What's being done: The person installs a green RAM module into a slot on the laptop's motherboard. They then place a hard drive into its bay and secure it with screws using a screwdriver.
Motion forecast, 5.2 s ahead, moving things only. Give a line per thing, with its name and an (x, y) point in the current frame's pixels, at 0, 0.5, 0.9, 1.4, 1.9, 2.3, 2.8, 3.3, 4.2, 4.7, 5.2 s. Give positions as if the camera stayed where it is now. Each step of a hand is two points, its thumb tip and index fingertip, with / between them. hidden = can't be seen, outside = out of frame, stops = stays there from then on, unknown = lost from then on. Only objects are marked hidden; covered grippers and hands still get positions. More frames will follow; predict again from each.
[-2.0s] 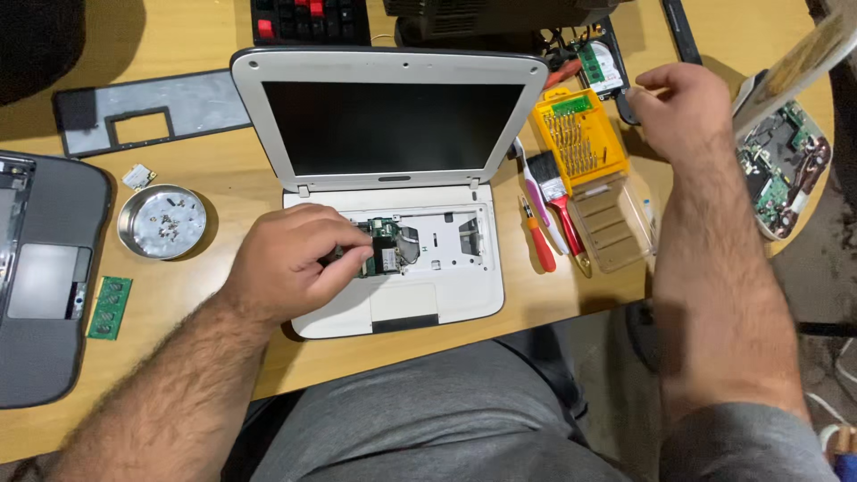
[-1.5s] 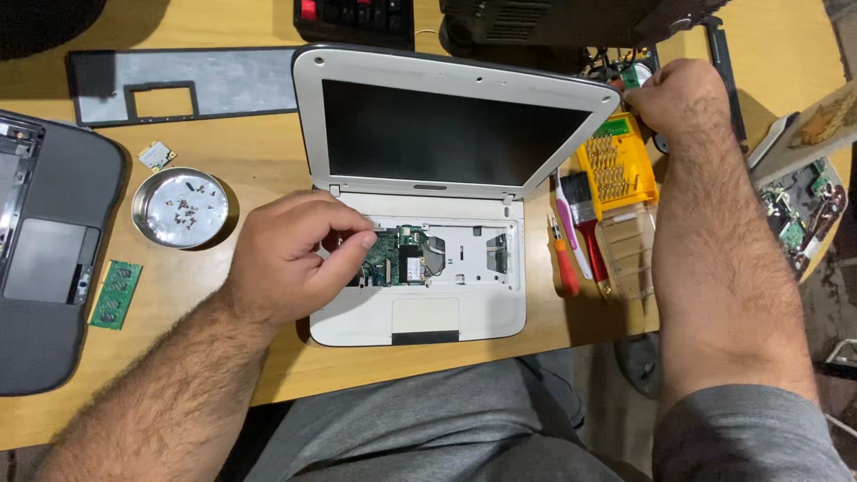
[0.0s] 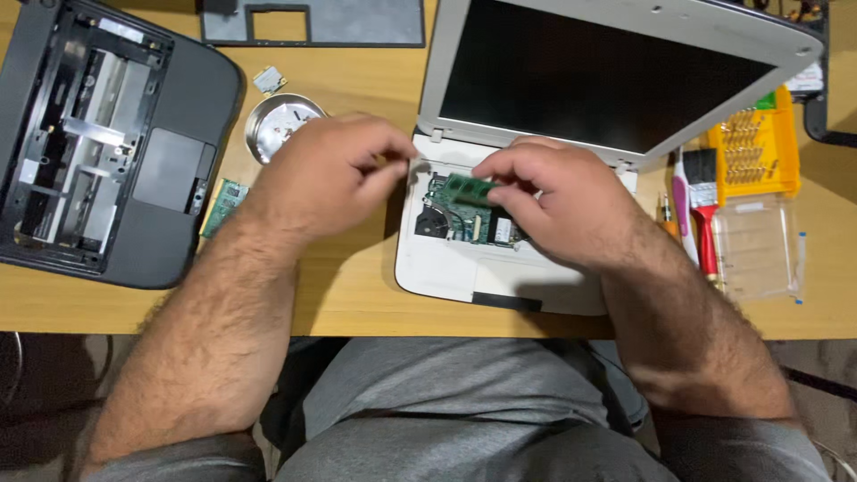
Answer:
green RAM module: (474, 190) (470, 181) (483, 185) (471, 206) (460, 203) (465, 191) (466, 197) (457, 194) (459, 191) (464, 192) (467, 193)
left hand: (404, 166)/(417, 161) (446, 202)/(453, 172) (466, 198)/(457, 199) (442, 201)/(471, 201) (452, 210)/(462, 189) (447, 211)/(453, 170) (439, 213)/(453, 186) (424, 210)/(428, 190) (432, 204)/(423, 193) (433, 204)/(425, 191) (429, 186)/(429, 192)
right hand: (490, 189)/(473, 177) (492, 196)/(482, 167) (480, 219)/(470, 163) (486, 223)/(488, 219) (478, 219)/(483, 211) (485, 216)/(512, 211) (487, 220)/(488, 218) (483, 218)/(491, 218) (482, 204)/(503, 221) (480, 225)/(504, 213) (492, 209)/(509, 215)

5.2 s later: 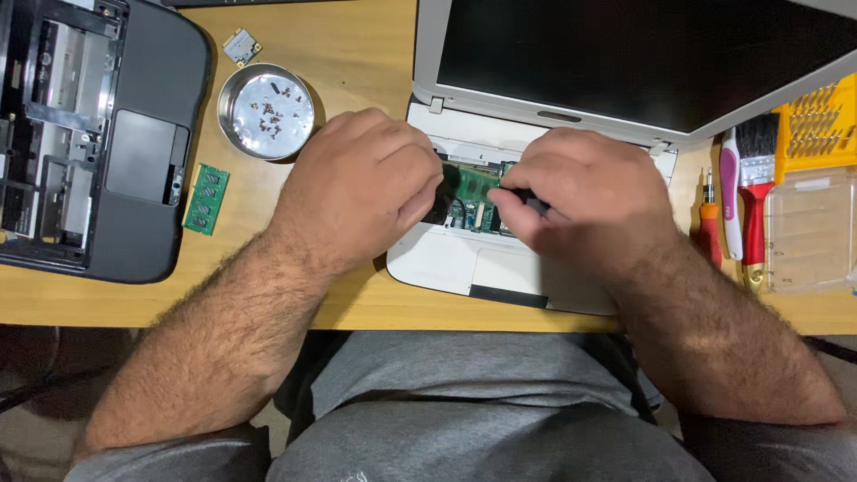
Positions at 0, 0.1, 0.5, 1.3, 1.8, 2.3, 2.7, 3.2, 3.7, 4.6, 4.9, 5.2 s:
green RAM module: (470, 182) (473, 183) (474, 185) (464, 271) (463, 197) (464, 176) stops
left hand: (427, 171)/(427, 179) (434, 183)/(426, 182) (446, 192)/(446, 174) (465, 242)/(473, 252) (437, 222)/(467, 160) (424, 183)/(427, 191) (431, 184)/(429, 183) (425, 178)/(423, 193) (427, 178)/(424, 190) (436, 191)/(433, 82) (429, 184)/(427, 134) (430, 185)/(429, 144)
right hand: (502, 195)/(522, 201) (490, 203)/(510, 191) (486, 214)/(505, 185) (484, 253)/(478, 237) (491, 223)/(484, 209) (494, 203)/(502, 197) (491, 196)/(511, 209) (491, 196)/(506, 207) (487, 201)/(509, 198) (494, 201)/(501, 167) stops

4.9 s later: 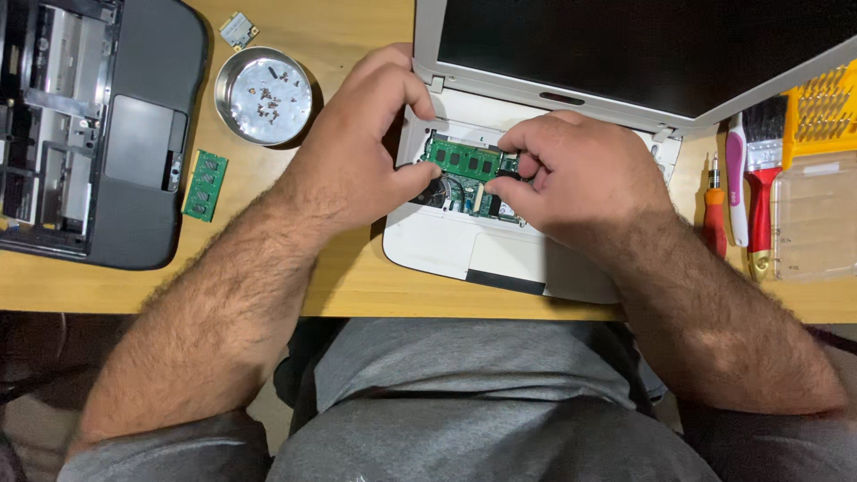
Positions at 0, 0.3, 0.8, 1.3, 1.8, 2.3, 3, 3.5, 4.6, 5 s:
left hand: (428, 168)/(424, 115) (429, 169)/(427, 126) (443, 183)/(436, 139) (437, 166)/(437, 139) (418, 154)/(425, 124) (425, 153)/(425, 131) (435, 146)/(419, 113) (433, 144)/(418, 110) (431, 133)/(422, 103) (437, 134)/(428, 98)
right hand: (493, 187)/(502, 155) (497, 184)/(503, 156) (498, 183)/(504, 173) (500, 179)/(499, 176) (503, 197)/(470, 182) (523, 185)/(505, 203) (550, 197)/(543, 205) (570, 180)/(557, 196) (673, 186)/(738, 207) outside

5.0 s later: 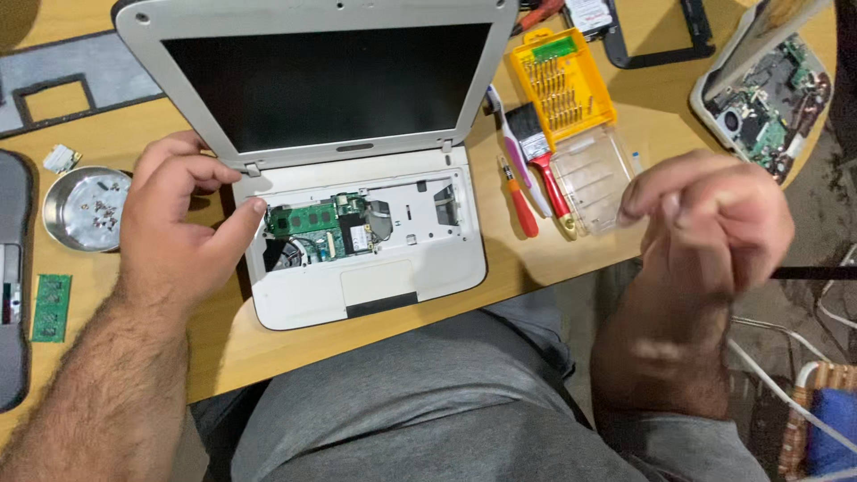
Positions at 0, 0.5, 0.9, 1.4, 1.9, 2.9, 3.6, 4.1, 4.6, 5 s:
hard drive in black caddy: (588, 13) (588, 13) outside outside (594, 141) (397, 225) (405, 211) stops
left hand: (254, 201)/(232, 175) (248, 199)/(229, 180) (253, 204)/(234, 182) (253, 208)/(237, 186) (237, 198)/(199, 191) (375, 272)/(351, 226) (332, 240)/(328, 222) (334, 236)/(330, 220) (333, 243)/(329, 216) (338, 247)/(344, 218)
right hand: (682, 191)/(681, 231) (614, 47)/(604, 7) (596, 25)/(601, 21) outside (663, 136)/(679, 169) (408, 264)/(413, 234) (415, 243)/(409, 215) (411, 243)/(404, 220) stops

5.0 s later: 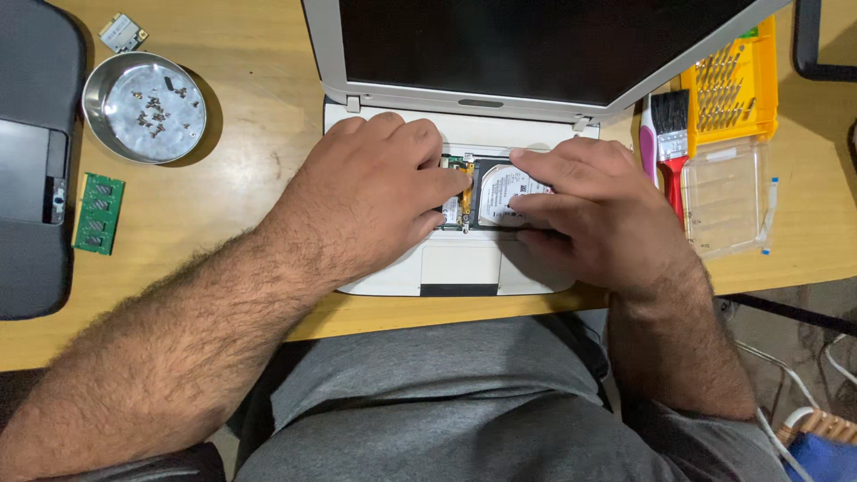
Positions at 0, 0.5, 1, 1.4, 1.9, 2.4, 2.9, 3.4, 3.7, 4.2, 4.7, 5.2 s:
hard drive in black caddy: (516, 194) (514, 194) (521, 194) (523, 192) (524, 193) (519, 194) (522, 191) (496, 189) stops
left hand: (435, 217)/(452, 186) (432, 222)/(424, 190) (451, 255)/(472, 216) (471, 263)/(479, 211) (460, 259)/(474, 219) (463, 262)/(480, 218) (459, 255)/(473, 213) (424, 219)/(409, 190) (422, 207)/(402, 193) (428, 177)/(418, 188) (410, 166)/(427, 189) (430, 172)/(440, 184)
right hand: (519, 227)/(518, 208) (523, 212)/(519, 213) (598, 182)/(593, 176) (559, 212)/(564, 172) (570, 216)/(597, 138) (567, 198)/(583, 170) (586, 190)/(596, 172) (466, 192)/(465, 173) (468, 171)/(469, 170) (473, 171)/(465, 171) (488, 177)/(482, 176) (483, 179)/(489, 175)

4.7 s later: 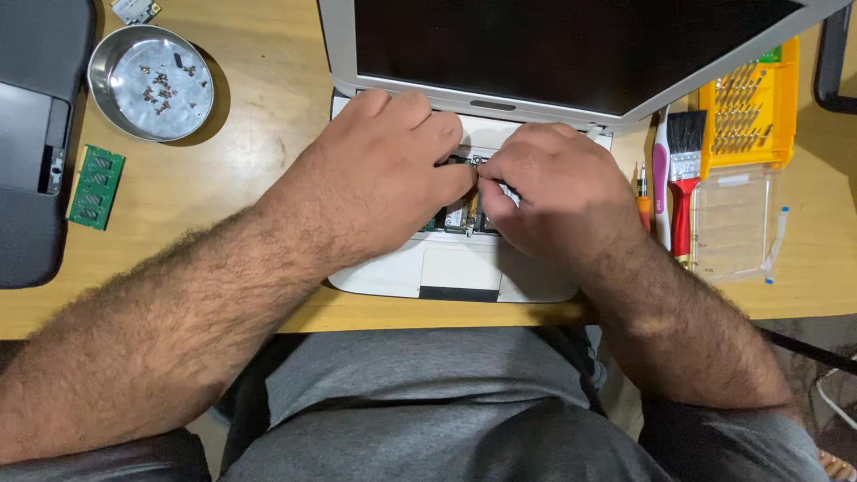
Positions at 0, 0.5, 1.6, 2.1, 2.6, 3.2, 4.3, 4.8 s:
left hand: (417, 165)/(433, 190) (437, 173)/(447, 185) (401, 178)/(391, 187) (399, 177)/(389, 187) (401, 181)/(392, 189) (399, 174)/(388, 189) (413, 215)/(409, 194) (420, 219)/(416, 193)
right hand: (496, 182)/(490, 181) (491, 184)/(496, 180) (476, 168)/(477, 174) (475, 169)/(475, 175) (477, 167)/(475, 179) (468, 167)/(479, 177) (480, 178)/(481, 180) (471, 173)/(481, 180)

